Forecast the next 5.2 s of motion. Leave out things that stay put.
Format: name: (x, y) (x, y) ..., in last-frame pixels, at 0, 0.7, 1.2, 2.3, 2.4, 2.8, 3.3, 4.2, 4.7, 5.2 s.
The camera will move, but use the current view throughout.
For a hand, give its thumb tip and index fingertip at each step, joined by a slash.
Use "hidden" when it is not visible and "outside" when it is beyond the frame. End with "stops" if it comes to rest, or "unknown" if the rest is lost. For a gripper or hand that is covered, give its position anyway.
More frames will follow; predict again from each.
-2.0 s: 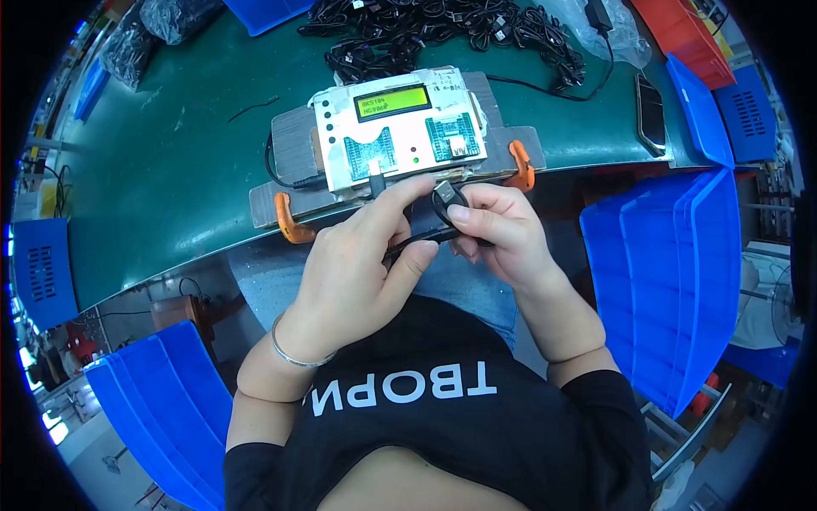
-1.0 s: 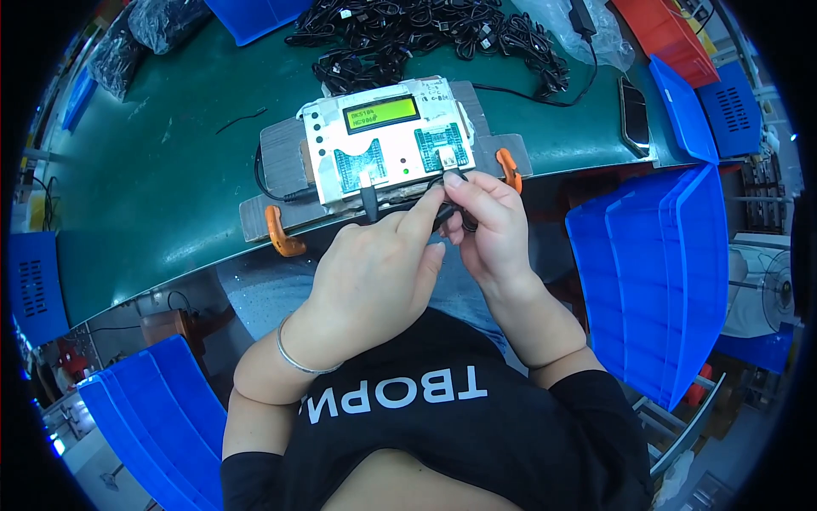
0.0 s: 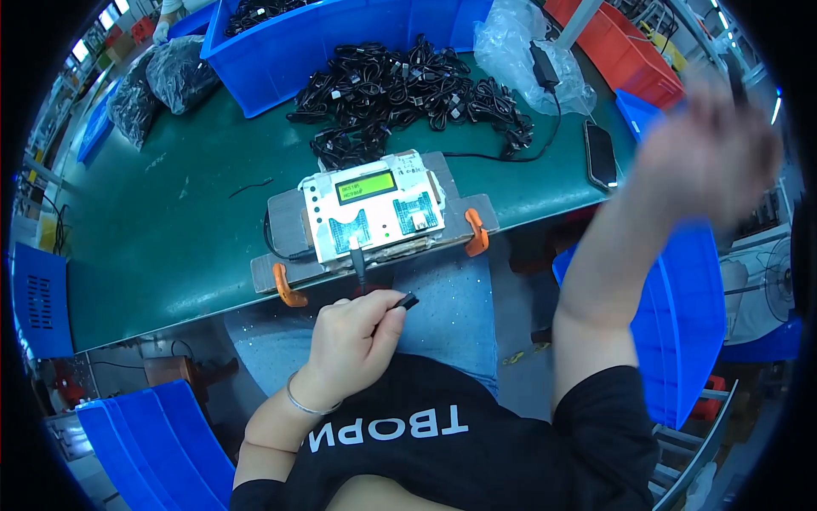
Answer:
black tester lead with socket: (406, 301) (398, 301) (380, 284) (402, 304) (404, 302) (418, 298) (418, 292) (421, 310) (423, 321) (382, 311)
bundled black USB cable: hidden (493, 111) (424, 245) (427, 281) (430, 280) (429, 266) (436, 262) (438, 262) (452, 306) hidden
left hand: (401, 313)/(399, 302) (403, 316)/(398, 296) (378, 293)/(385, 280) (398, 319)/(398, 300) (400, 319)/(400, 298) (408, 318)/(418, 288) (408, 321)/(415, 284) (407, 327)/(416, 281) (423, 332)/(415, 324) (396, 319)/(386, 318)
right hand: (717, 78)/(695, 55) (487, 109)/(493, 93) (431, 258)/(418, 226) (424, 297)/(416, 263) (423, 297)/(419, 269) (432, 267)/(428, 265) (444, 240)/(428, 246) (442, 236)/(426, 242) (433, 322)/(452, 306) outside

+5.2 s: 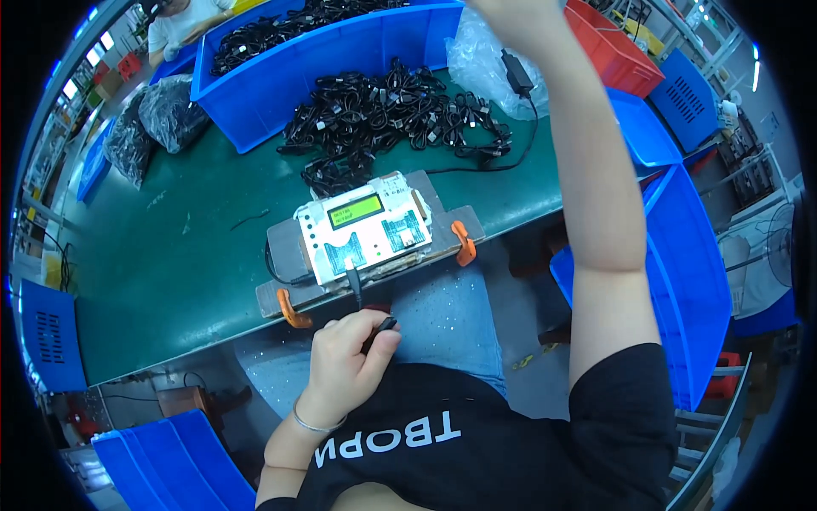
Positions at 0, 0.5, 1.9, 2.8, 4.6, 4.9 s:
black tester lead with socket: (386, 326) (392, 326) (376, 309) (384, 306) (397, 300) (410, 304)
bundled black USB cable: (486, 152) (488, 166) (416, 295) (421, 280) (412, 272) (430, 280)
left hand: (399, 333)/(390, 332) (406, 341)/(394, 331) (394, 317)/(386, 316) (384, 312)/(385, 318) (410, 316)/(395, 276) (410, 319)/(397, 311)
right hand: outside (483, 181)/(486, 174) (411, 306)/(412, 294) (422, 287)/(417, 283) (413, 256)/(415, 280) (442, 271)/(437, 282)

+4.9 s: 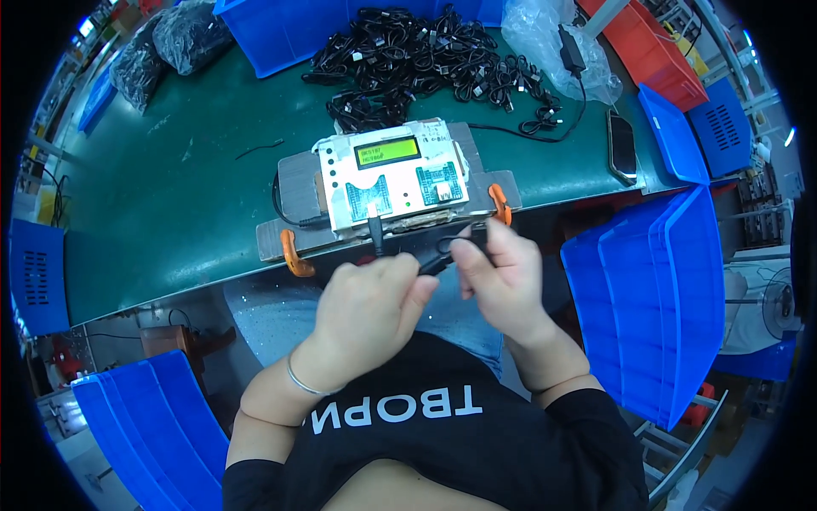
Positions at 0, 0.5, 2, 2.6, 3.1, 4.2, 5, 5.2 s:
black tester lead with socket: (428, 267) (403, 284) (409, 267) (417, 282) (421, 285) (423, 271) (420, 289) (407, 287)
bundled black USB cable: (541, 121) (541, 121) (461, 238) (457, 265) (455, 268) (452, 232) hidden hidden
left hand: (426, 283)/(412, 273) (405, 304)/(391, 304) (397, 271)/(401, 285) (402, 283)/(402, 287) (412, 297)/(408, 289) (429, 294)/(419, 269) (428, 301)/(415, 297) (417, 298)/(404, 295)
right hand: (471, 235)/(461, 247) outside (461, 250)/(460, 233) (459, 275)/(462, 260) (452, 291)/(446, 261) (444, 206)/(435, 228) (684, 1)/(700, 3) outside

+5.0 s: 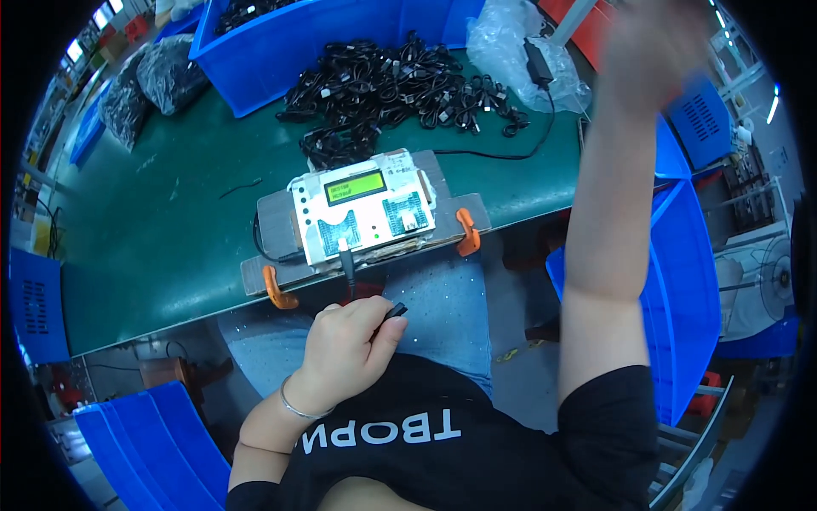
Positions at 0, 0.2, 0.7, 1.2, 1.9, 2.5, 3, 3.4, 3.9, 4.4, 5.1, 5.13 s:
black tester lead with socket: (394, 312) (382, 311) (381, 308) (375, 295) (381, 306) (395, 300) (395, 296) (390, 292) (393, 303) (388, 302) (388, 310) (388, 312)
bundled black USB cable: (514, 121) (514, 121) (509, 140) (415, 267) (412, 298) (402, 274) (410, 253) (404, 247) (420, 266) hidden hidden hidden
bundled black USB cable: hidden hidden hidden hidden hidden hidden hidden hidden hidden (491, 99) (505, 122) (509, 126)
left hand: (403, 322)/(390, 320) (391, 321)/(380, 319) (394, 320)/(380, 316) (378, 304)/(385, 298) (381, 311)/(384, 318) (397, 311)/(388, 310) (392, 311)/(389, 291) (399, 310)/(390, 288) (399, 315)/(394, 299) (391, 324)/(380, 322) (385, 329)/(380, 327) (383, 329)/(380, 328)
right hand: outside outside (504, 137)/(503, 133) (420, 268)/(412, 260) (412, 302)/(410, 287) (415, 279)/(407, 282) (420, 241)/(410, 257) (416, 231)/(402, 248) (419, 266)/(408, 278) outside (505, 138)/(510, 115) (507, 140)/(513, 118)

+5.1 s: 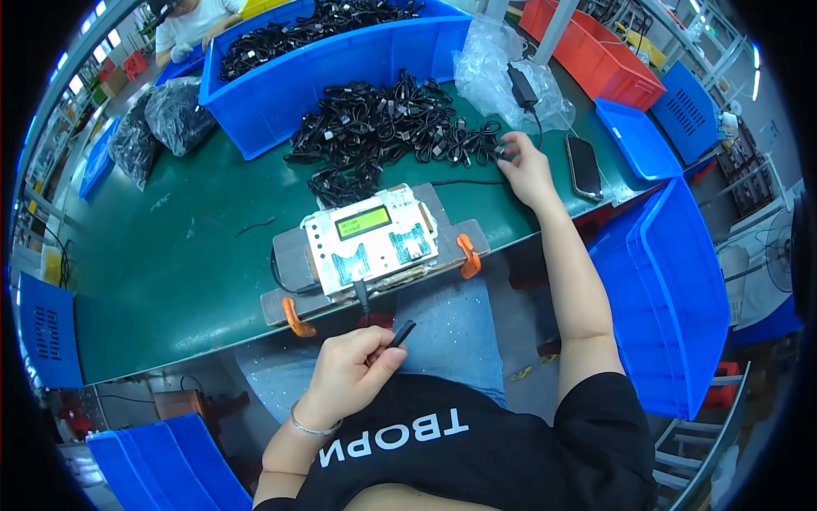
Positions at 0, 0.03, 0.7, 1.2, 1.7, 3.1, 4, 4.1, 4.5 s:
black tester lead with socket: (401, 333) (401, 335) (363, 308) (360, 317) (372, 326) (393, 336) (404, 319) stops
bundled black USB cable: (499, 148) (503, 151) (412, 295) (410, 333) (414, 343) (431, 311) (432, 282) stops
left hand: (399, 351)/(395, 349) (397, 351)/(394, 350) (379, 325)/(378, 322) (377, 327)/(372, 320) (388, 337)/(382, 331) (393, 341)/(379, 351) (404, 336)/(396, 324) stops
right hand: (500, 163)/(503, 141) (502, 164)/(506, 142) (434, 314)/(428, 303) (430, 336)/(405, 307) (409, 313)/(386, 329) (416, 327)/(421, 316) (423, 262)/(414, 272) (424, 256)/(413, 269) (435, 253)/(411, 272)

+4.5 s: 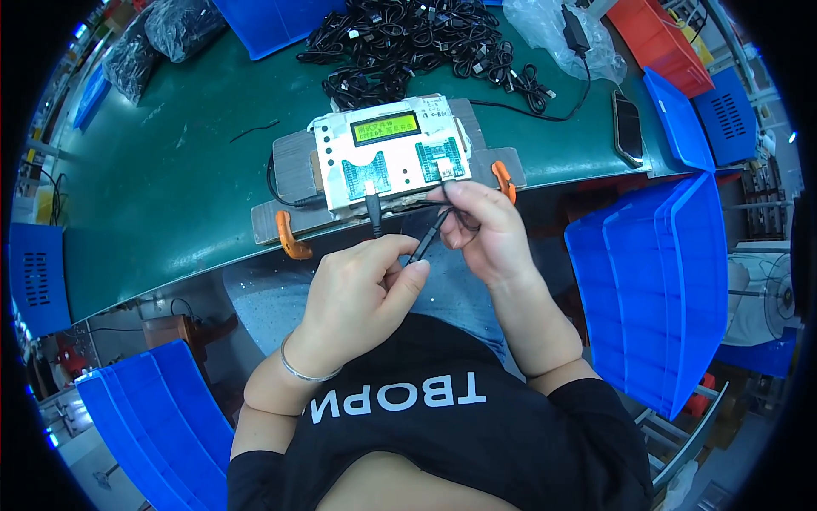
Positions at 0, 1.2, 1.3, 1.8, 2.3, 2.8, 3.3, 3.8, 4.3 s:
black tester lead with socket: (423, 245) (401, 271) (400, 271) (393, 259) (387, 249) (379, 252) (404, 263) (412, 267) (420, 270)
bundled black USB cable: (532, 91) (533, 99) (544, 93) (529, 122) (463, 226) (438, 250) (455, 244) (434, 257) (436, 233)
left hand: (414, 267)/(410, 251) (412, 286)/(407, 274) (410, 284)/(405, 271) (406, 276)/(405, 261) (406, 264)/(401, 250) (399, 263)/(386, 264) (405, 271)/(389, 281) (417, 243)/(395, 249) (424, 240)/(417, 231)
right hand: (465, 178)/(433, 197) (550, 106)/(541, 91) (557, 111)/(553, 97) (554, 134)/(547, 134) (483, 222)/(466, 222) (423, 279)/(413, 247) (442, 262)/(439, 245) (428, 255)/(422, 238) (441, 239)/(435, 247)

